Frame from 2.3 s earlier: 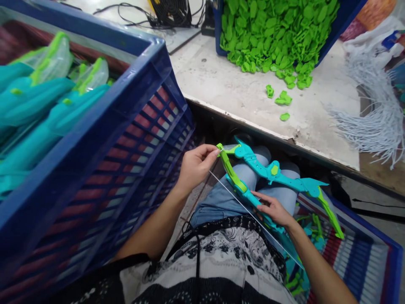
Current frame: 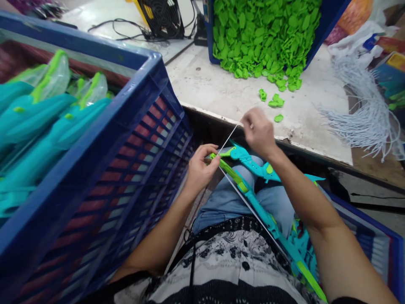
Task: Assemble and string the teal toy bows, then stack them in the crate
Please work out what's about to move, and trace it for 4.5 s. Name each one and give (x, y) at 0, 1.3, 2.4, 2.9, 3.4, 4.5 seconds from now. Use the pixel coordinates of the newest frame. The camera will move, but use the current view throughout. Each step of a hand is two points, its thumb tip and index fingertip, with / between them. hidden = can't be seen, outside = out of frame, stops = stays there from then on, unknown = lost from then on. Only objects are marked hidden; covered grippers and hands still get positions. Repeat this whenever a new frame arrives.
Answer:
teal toy bow with green tips: (270, 224) hidden (260, 210) (265, 208) stops
white bowstring: (256, 218) (261, 218) (225, 230) (254, 241) stops
white bowstring: hidden hidden hidden hidden (380, 163) (354, 184)
left hand: (221, 157)/(219, 155) (226, 144)/(221, 146) (189, 186)/(197, 181) unknown
right hand: (249, 114)/(248, 121) (225, 145)/(218, 142) (207, 176)/(207, 180) (386, 159)/(378, 161) (382, 184)/(380, 187) (341, 233)/(333, 229)

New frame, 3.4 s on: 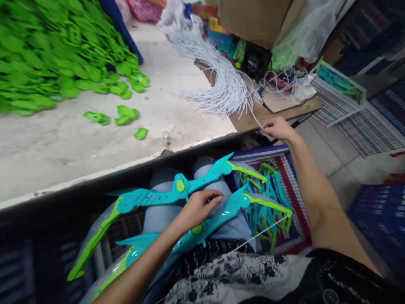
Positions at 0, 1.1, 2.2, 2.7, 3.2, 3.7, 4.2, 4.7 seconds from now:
teal toy bow with green tips: (180, 187) (178, 186) (187, 182) (190, 179) (195, 184) (193, 184) (194, 183) (198, 191)
white bowstring: (253, 115) (253, 140) (197, 203) (181, 238) (143, 233) (159, 214) (166, 215) (143, 225)
left hand: (223, 195)/(226, 196) (263, 186)/(261, 188) (52, 253)/(62, 261) (107, 261)/(121, 257) outside/(2, 251) outside/(15, 218) (23, 218)/(3, 216) (59, 236)/(46, 230)
right hand: (263, 129)/(264, 132) (267, 184)/(263, 185) (261, 172)/(265, 160) (173, 197)/(152, 187) (175, 198)/(165, 190) (174, 199)/(163, 194) (178, 197)/(163, 193) (50, 233)/(43, 235)

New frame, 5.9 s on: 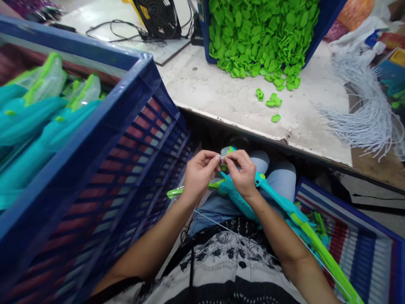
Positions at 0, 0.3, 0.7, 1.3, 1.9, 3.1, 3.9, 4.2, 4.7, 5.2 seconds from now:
teal toy bow with green tips: (261, 182) (261, 181) (261, 182) (261, 184) (257, 184) (283, 190) (286, 181) (275, 178) (273, 179) (271, 183)
white bowstring: (297, 237) (297, 237) (300, 243) (269, 233) (254, 228) hidden (244, 195) (245, 192) (264, 192) (279, 162)
left hand: (222, 158)/(220, 159) (226, 160)/(223, 162) (228, 157)/(225, 160) (230, 174)/(227, 178) (212, 156)/(211, 159) (246, 186)/(242, 174) (248, 165)/(245, 156) (239, 155)/(233, 148) (232, 221)/(242, 221) (220, 215)/(234, 212)
right hand: (226, 158)/(223, 161) (226, 159)/(218, 157) (228, 160)/(221, 158) (230, 171)/(228, 176) (251, 189)/(258, 174) (258, 175)/(254, 159) (261, 163)/(260, 144) (262, 185)/(263, 166) (265, 180)/(261, 168) (272, 181)/(266, 173)

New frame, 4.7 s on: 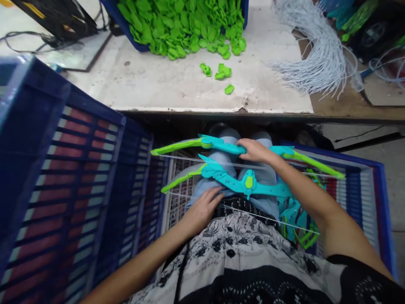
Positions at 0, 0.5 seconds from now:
white bowstring: (244, 166) (246, 132)
left hand: (216, 203)/(226, 199) (204, 202)/(216, 195)

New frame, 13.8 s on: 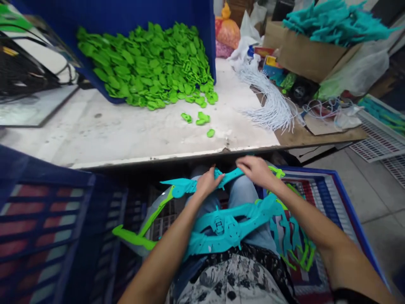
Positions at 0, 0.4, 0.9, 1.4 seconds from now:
small green plastic cap: (211, 133) (211, 133) (226, 178) (230, 183)
left hand: (223, 175)/(214, 166) (219, 177)/(217, 167) (224, 171)/(225, 166) (223, 174)/(224, 167)
right hand: (230, 157)/(229, 157) (211, 134)/(209, 135) (229, 175)/(227, 175) (229, 182)/(232, 183)

